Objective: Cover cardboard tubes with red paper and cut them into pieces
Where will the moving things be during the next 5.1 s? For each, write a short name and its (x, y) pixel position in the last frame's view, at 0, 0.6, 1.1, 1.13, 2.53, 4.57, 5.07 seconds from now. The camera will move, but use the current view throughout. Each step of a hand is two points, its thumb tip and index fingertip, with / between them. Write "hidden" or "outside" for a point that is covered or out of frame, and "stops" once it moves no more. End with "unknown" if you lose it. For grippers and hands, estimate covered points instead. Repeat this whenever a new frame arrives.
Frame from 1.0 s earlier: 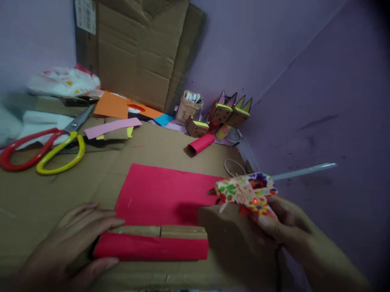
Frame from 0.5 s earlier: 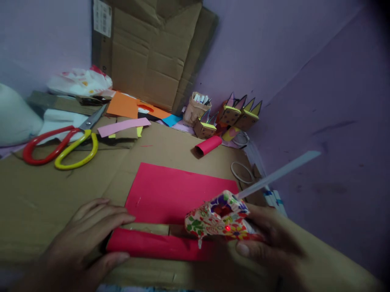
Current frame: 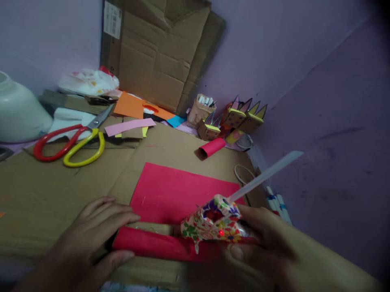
floral hot glue gun: (214, 223) (220, 228) (224, 228) (224, 228) (258, 242) (235, 168) (235, 168)
right hand: (230, 249)/(207, 226) (234, 255)/(213, 233) (238, 254)/(222, 226) (237, 254)/(222, 226) (265, 267)/(247, 230) (197, 261)/(215, 206) (201, 260)/(214, 209)

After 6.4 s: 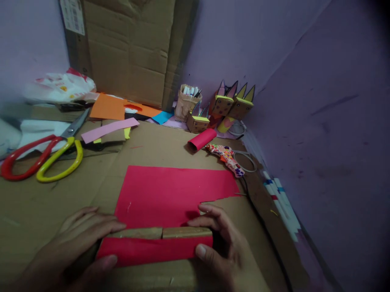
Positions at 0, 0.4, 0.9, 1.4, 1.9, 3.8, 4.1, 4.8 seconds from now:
left hand: (111, 254)/(115, 229) (115, 257)/(122, 231) (114, 255)/(124, 236) (111, 253)/(119, 228) (111, 253)/(121, 230) (110, 254)/(149, 238) (105, 258)/(143, 238) (119, 254)/(137, 234)
right hand: (196, 245)/(199, 208) (197, 242)/(200, 210) (196, 240)/(201, 211) (195, 238)/(198, 210) (196, 234)/(197, 211) (189, 258)/(172, 244) unknown

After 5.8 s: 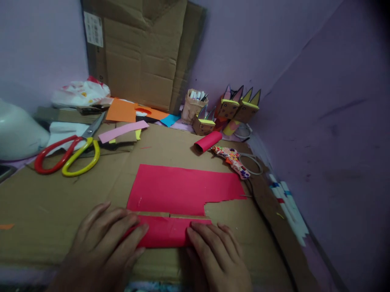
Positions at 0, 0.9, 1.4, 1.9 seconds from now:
cardboard tube roll partly wrapped in red paper: (165, 230) (169, 235) (167, 239) (164, 237)
left hand: (133, 242)/(144, 230) (142, 244)/(149, 218) (141, 242)/(147, 219) (137, 244)/(146, 214)
right hand: (197, 246)/(187, 232) (192, 258)/(202, 210) (179, 260)/(188, 208) (176, 254)/(184, 205)

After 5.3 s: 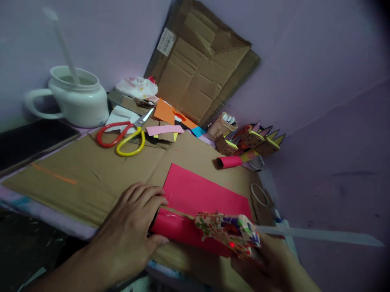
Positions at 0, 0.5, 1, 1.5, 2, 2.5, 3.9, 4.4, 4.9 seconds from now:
floral hot glue gun: hidden (255, 246) (269, 256) (283, 243) (253, 177) (253, 185) stops
cardboard tube roll partly wrapped in red paper: (186, 228) (189, 230) (187, 229) (183, 228) (180, 228) (184, 230) (193, 229) (190, 239) (192, 235)
left hand: (157, 229)/(168, 206) (159, 225)/(167, 204) (157, 224)/(164, 203) (155, 225)/(159, 202) (156, 224)/(156, 201) (155, 225)/(162, 200) (166, 234)/(166, 215) (156, 220)/(155, 195) (199, 183)/(194, 175)

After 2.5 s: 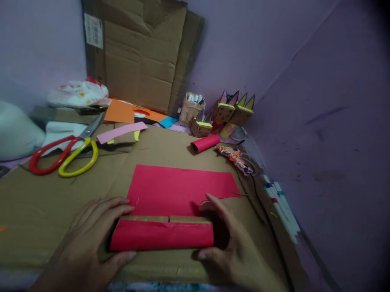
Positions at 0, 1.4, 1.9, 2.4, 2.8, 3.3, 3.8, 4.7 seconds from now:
cardboard tube roll partly wrapped in red paper: (163, 234) (165, 232) (173, 241) (164, 239) (166, 244) (160, 243) (165, 243) (166, 231)
left hand: (129, 240)/(129, 211) (129, 251)/(127, 229) (105, 243)/(106, 212) (170, 179)/(164, 172) (174, 181)/(169, 173) (176, 183)/(170, 176) (174, 178)/(170, 177) (173, 177)/(169, 177)
right hand: (198, 258)/(207, 198) (205, 238)/(203, 192) (203, 242)/(203, 197) (182, 234)/(170, 216) (162, 226)/(169, 225) (152, 259)/(155, 226) (171, 245)/(154, 230) (167, 245)/(159, 218)

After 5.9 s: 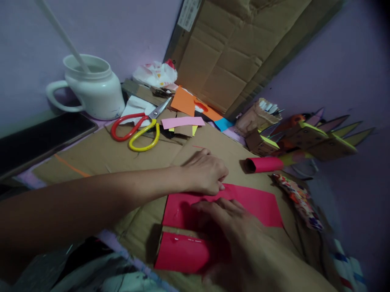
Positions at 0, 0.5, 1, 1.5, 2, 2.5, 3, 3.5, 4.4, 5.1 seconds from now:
cardboard tube roll partly wrapped in red paper: (206, 255) (208, 260) (205, 255) (201, 257) (212, 211) (212, 206) (211, 207) (208, 206) (217, 206) (211, 204)
red paper sheet: (221, 203) (220, 204) (224, 203) (221, 202) (254, 187) (243, 182) (227, 177) (224, 174) (238, 173) (238, 173)
left hand: (221, 186)/(216, 184) (222, 187)/(216, 184) (227, 186)/(218, 182) (190, 186)/(191, 174) (215, 162)/(215, 161) (213, 152)/(215, 149) (154, 173)/(168, 153) (177, 190)/(185, 162) (204, 205)/(208, 203) (187, 201)/(198, 201)
right hand: (206, 265)/(191, 208) (208, 264)/(189, 217) (204, 256)/(197, 237) (199, 265)/(194, 237) (205, 213)/(204, 193) (203, 206)/(200, 191) (201, 204)/(201, 191) (200, 205)/(197, 191) (206, 212)/(202, 182) (244, 239)/(267, 191)

